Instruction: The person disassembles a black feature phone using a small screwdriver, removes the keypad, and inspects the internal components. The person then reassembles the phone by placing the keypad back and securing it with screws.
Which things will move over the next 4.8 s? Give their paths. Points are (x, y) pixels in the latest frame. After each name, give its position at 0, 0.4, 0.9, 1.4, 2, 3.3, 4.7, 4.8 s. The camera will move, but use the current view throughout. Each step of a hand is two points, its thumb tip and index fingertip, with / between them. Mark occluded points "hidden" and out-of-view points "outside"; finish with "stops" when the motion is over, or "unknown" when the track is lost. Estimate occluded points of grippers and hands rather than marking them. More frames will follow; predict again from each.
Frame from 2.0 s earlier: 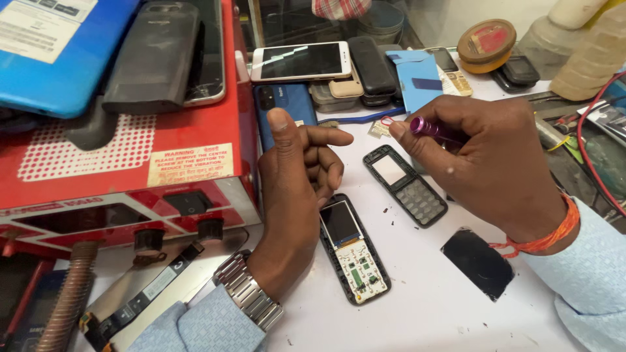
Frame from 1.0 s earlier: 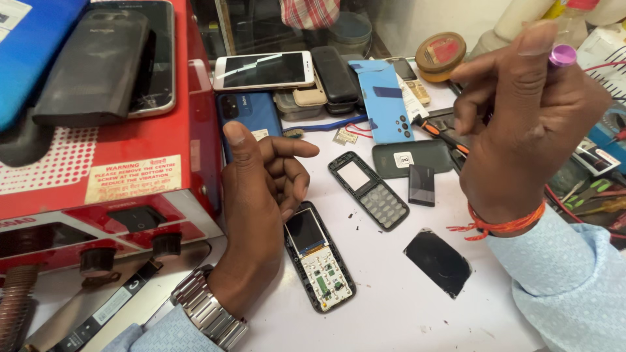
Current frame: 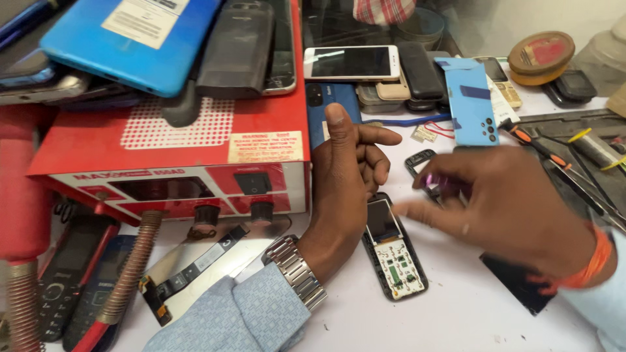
black feature phone body: (393, 247) (398, 227) (428, 149) (421, 163) (420, 174) (426, 174) stops
small purple screwdriver: (442, 183) (411, 227) (462, 169) (477, 166) (495, 158) (504, 139) (498, 142) (503, 139)
left hand: (330, 111)/(395, 151) (334, 110)/(395, 143) (398, 130)/(436, 120) (403, 126)/(438, 135) (398, 128)/(421, 116) (411, 125)/(433, 125) (411, 122)/(443, 132) (408, 121)/(443, 132)
right hand: (395, 210)/(421, 174) (394, 251)/(430, 231) (419, 177)/(440, 139) (428, 161)/(437, 133) (460, 141)/(456, 116) (459, 126)/(447, 136) (456, 134)/(443, 137) (460, 124)/(442, 138)

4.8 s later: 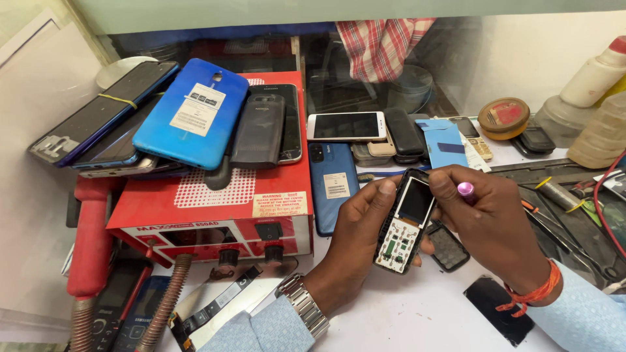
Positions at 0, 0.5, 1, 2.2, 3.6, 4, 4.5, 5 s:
black feature phone body: (407, 221) (402, 217) (401, 216) (390, 184) (391, 179) (390, 180) (390, 185) (397, 188)
small purple screwdriver: (467, 192) (465, 196) (495, 192) (450, 221) (453, 189) (450, 191) (445, 195) (458, 185)
left hand: (387, 180)/(418, 187) (380, 175)/(416, 185) (377, 174)/(418, 184) (369, 178)/(352, 157) (364, 184)/(352, 159) (363, 183)/(351, 158) (365, 184)/(353, 157) (369, 184)/(362, 157)
right hand: (431, 180)/(420, 190) (431, 181)/(422, 195) (460, 164)/(438, 173) (409, 211)/(421, 195) (420, 193)/(413, 197) (419, 193)/(414, 202) (413, 198)/(404, 186) (429, 183)/(413, 201)

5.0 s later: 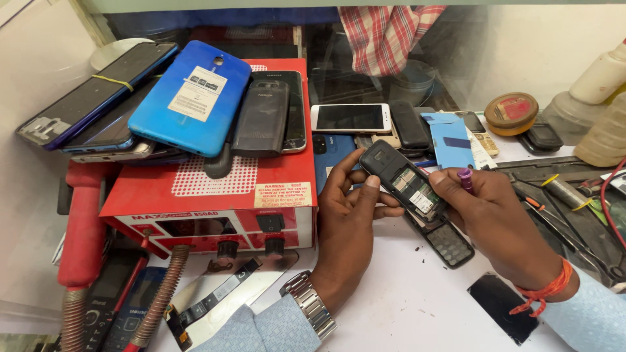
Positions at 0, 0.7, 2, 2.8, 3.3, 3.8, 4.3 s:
black feature phone body: (403, 181) (402, 183) (381, 210) (392, 193) (394, 178) (382, 199) (376, 208)
small purple screwdriver: (466, 180) (467, 180) (445, 224) (452, 222) (447, 229) (448, 250) (448, 205)
left hand: (375, 177)/(368, 149) (373, 176)/(367, 146) (357, 172)/(384, 182) (371, 174)/(373, 160) (365, 164)/(391, 157) (332, 166)/(385, 160) (340, 161)/(391, 162)
right hand: (436, 177)/(418, 195) (437, 177)/(415, 192) (407, 224)/(410, 245) (417, 209)/(415, 204) (418, 204)/(422, 181) (408, 231)/(408, 195) (425, 216)/(443, 200)

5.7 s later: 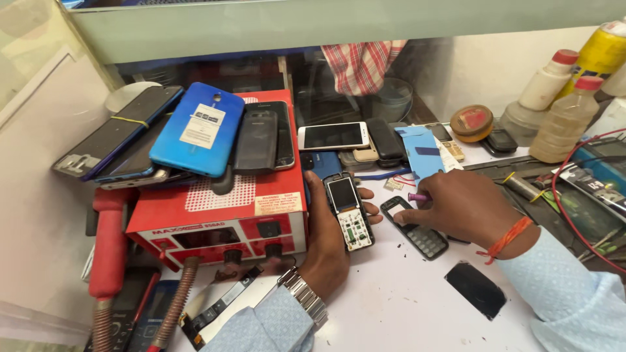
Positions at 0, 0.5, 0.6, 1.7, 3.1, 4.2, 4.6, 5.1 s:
black feature phone body: (348, 212) (350, 213) (349, 212) (349, 211) (366, 212) (349, 209) (352, 214) (355, 212)
black front cover with keypad: (414, 228) (411, 226) (411, 226) (400, 202) (361, 213) (405, 193) (403, 219) (399, 215)
small purple screwdriver: (419, 198) (416, 206) (416, 208) (427, 175) (407, 189) (436, 165) (422, 186) (419, 184)
left hand: (307, 175)/(355, 180) (310, 177)/(358, 184) (310, 176)/(358, 182) (306, 177)/(355, 176) (334, 180)/(364, 180) (327, 180)/(354, 186) (348, 184)/(353, 185) (361, 197)/(359, 187)
right hand: (402, 220)/(428, 205) (400, 237)/(428, 212) (400, 234)/(423, 210) (411, 185)/(409, 194) (378, 203)/(373, 192) (414, 179)/(412, 178) (407, 205)/(404, 204) (402, 202)/(399, 200)

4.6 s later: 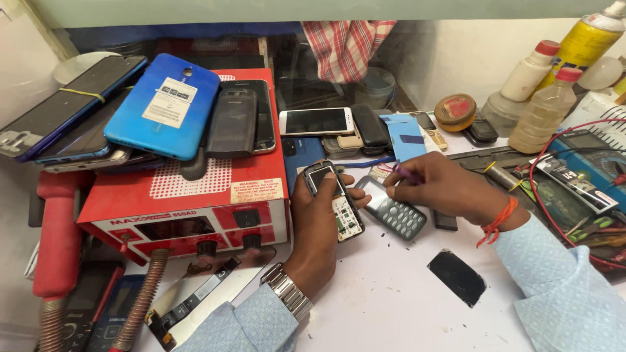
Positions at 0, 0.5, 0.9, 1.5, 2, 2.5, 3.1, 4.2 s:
black feature phone body: (335, 202) (339, 200) (338, 199) (349, 206) (352, 201) (336, 195) (340, 200) (363, 179)
black front cover with keypad: (390, 207) (386, 203) (386, 169) (355, 200) (353, 200) (336, 195) (340, 200) (364, 184)
small purple screwdriver: (407, 174) (405, 172) (423, 146) (388, 179) (385, 187) (378, 219) (379, 222) (399, 175)
left hand: (332, 171)/(337, 172) (346, 185)/(344, 174) (334, 178)/(342, 172) (315, 168)/(357, 173) (317, 166)/(356, 172) (295, 168)/(315, 150) (310, 161)/(330, 154) (357, 173)/(361, 157)
right hand: (391, 193)/(389, 192) (387, 191)/(384, 188) (398, 160)/(393, 154) (362, 188)/(357, 180) (360, 191)/(363, 184) (350, 242)/(342, 177) (353, 249)/(342, 186) (375, 175)/(371, 160)

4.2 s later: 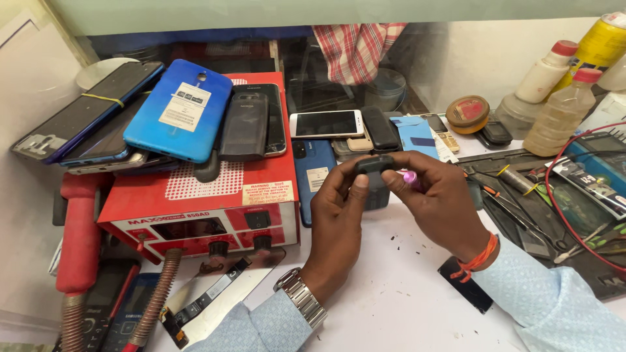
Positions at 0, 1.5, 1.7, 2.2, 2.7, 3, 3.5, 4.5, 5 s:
black feature phone body: (373, 182) (380, 193) (378, 192) (367, 186) (378, 172) (383, 167) (387, 173) (380, 177) (375, 182)
black front cover with keypad: (374, 187) (380, 199) (379, 198) (368, 188) (378, 176) (383, 170) (387, 176) (380, 180) (375, 184)
small purple screwdriver: (409, 178) (426, 184) (422, 182) (401, 184) (417, 185) (436, 164) (431, 178) (422, 186) (417, 197)
left hand: (367, 176)/(371, 160) (376, 186)/(378, 168) (375, 184)/(379, 168) (334, 169)/(340, 160) (364, 181)/(362, 163) (366, 182)/(363, 163) (376, 187)/(374, 164) (376, 184)/(374, 169) (379, 184)/(379, 172)
right hand: (385, 178)/(381, 163) (385, 181)/(383, 170) (385, 177)/(381, 163) (373, 194)/(377, 183) (385, 182)/(396, 155) (393, 175)/(399, 153) (387, 184)/(392, 162) (385, 186)/(383, 164) (387, 186)/(383, 173)

